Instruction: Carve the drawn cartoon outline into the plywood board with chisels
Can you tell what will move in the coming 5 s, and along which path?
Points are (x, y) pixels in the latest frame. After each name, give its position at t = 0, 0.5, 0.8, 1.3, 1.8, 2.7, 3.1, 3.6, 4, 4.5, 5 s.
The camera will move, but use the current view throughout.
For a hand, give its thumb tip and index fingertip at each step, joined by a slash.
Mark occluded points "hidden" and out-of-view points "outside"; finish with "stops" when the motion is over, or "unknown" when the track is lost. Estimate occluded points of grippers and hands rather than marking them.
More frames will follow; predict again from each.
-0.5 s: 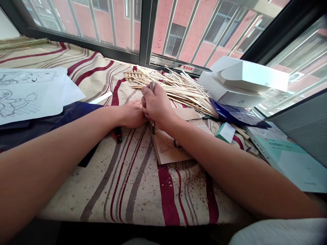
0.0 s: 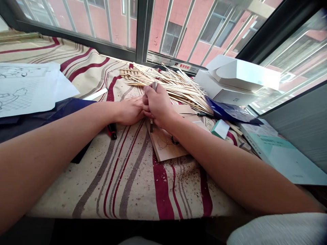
metal carving chisel: hidden (157, 101) (152, 103) (154, 109) (157, 104) (165, 93) (167, 94) (172, 97) (171, 98) (168, 103) (164, 108)
left hand: (147, 113)/(148, 115) (150, 114)/(148, 117) (146, 123)/(151, 122) (148, 128)/(154, 123) (148, 126)/(153, 123) (149, 128)/(154, 117) (153, 130)/(159, 115) (155, 133)/(162, 120) (155, 135)/(163, 121) (153, 134)/(163, 120) (156, 134)/(159, 127)

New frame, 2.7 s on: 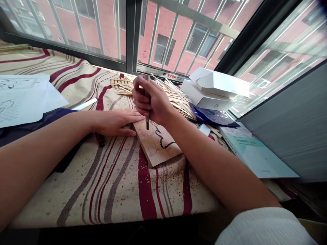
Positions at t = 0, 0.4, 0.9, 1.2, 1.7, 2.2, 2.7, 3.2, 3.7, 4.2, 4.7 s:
metal carving chisel: (147, 103) (149, 105) (152, 107) (152, 108) (150, 113) (146, 117) (145, 118) (144, 120) (148, 117) (152, 113) (171, 115)
left hand: (137, 134)/(142, 124) (140, 136)/(147, 122) (142, 139)/(150, 126) (142, 141)/(150, 127) (140, 140)/(150, 126) (143, 140)/(146, 133) (146, 140)/(142, 137) unknown
right hand: (128, 70)/(138, 90) (127, 73)/(137, 90) (133, 78)/(144, 95) (136, 76)/(143, 96) (132, 82)/(140, 101) (125, 85)/(142, 106) (122, 88)/(141, 114) (119, 99)/(141, 120) (130, 88)/(141, 113) (136, 72)/(149, 105) (161, 77)/(170, 104)

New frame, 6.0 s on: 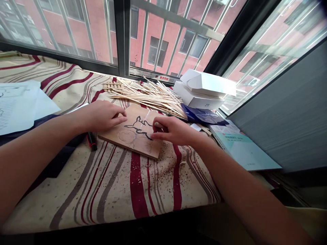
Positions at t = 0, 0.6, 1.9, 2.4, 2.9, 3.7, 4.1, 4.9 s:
metal carving chisel: (160, 126) (169, 125) (182, 112) (155, 115) (162, 114) (158, 115) (159, 115) (163, 116)
plywood board with cartoon outline: (134, 130) (136, 131) (136, 134) stops
left hand: (126, 118)/(124, 120) (127, 119)/(125, 118) (138, 120)/(135, 118) (141, 117)/(140, 119) (144, 120)/(145, 121) (146, 125)/(144, 125) (148, 122)/(146, 122) (149, 121)/(146, 120)
right hand: (151, 137)/(159, 133) (166, 128)/(166, 127) (169, 100)/(172, 106) (142, 96)/(150, 103) (155, 90)/(158, 103) (148, 88)/(156, 105) (145, 92)/(151, 105) (156, 95)/(162, 106)

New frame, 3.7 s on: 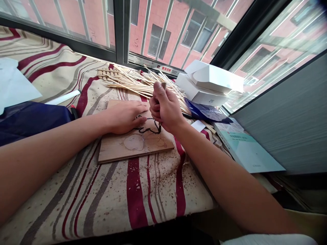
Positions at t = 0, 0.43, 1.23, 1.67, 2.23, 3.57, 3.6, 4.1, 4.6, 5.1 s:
metal carving chisel: (161, 108) (162, 108) (166, 110) (174, 108) (165, 108) (164, 109) (164, 109) (169, 110) (165, 109) (162, 108)
left hand: (146, 119)/(143, 119) (148, 116)/(146, 116) (149, 114)/(146, 114) (147, 115)/(146, 111) (149, 117)/(144, 121) (146, 112)/(145, 115) (146, 112)/(144, 115) (145, 113)/(147, 114) (145, 114)/(144, 118) (155, 152)/(152, 128)
right hand: (152, 72)/(159, 96) (147, 79)/(153, 96) (160, 84)/(165, 98) (173, 69)/(174, 94) (156, 71)/(161, 95) unknown

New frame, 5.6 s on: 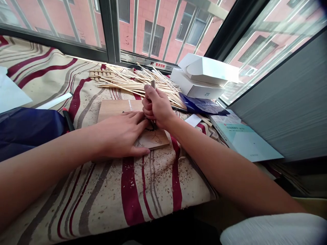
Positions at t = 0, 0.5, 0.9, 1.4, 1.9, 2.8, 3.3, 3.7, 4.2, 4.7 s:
metal carving chisel: (153, 105) (157, 109) (160, 109) (158, 110) (158, 105) (154, 105) (151, 105) (148, 106) (154, 107) (153, 106)
right hand: (140, 77)/(151, 96) (152, 84)/(158, 97) (157, 79)/(162, 98) (155, 71)/(160, 96) (152, 68)/(159, 96) (139, 74)/(152, 97) unknown

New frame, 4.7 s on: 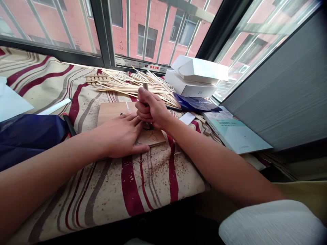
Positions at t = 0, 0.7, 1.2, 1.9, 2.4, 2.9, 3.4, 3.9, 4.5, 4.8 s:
metal carving chisel: (148, 106) (154, 107) (150, 106) (150, 112) (151, 105) (150, 106) (148, 107) (152, 108) (161, 104) (154, 105)
right hand: (138, 79)/(147, 99) (148, 74)/(154, 96) (135, 77)/(148, 98) (141, 81)/(151, 101) (139, 77)/(149, 98) unknown

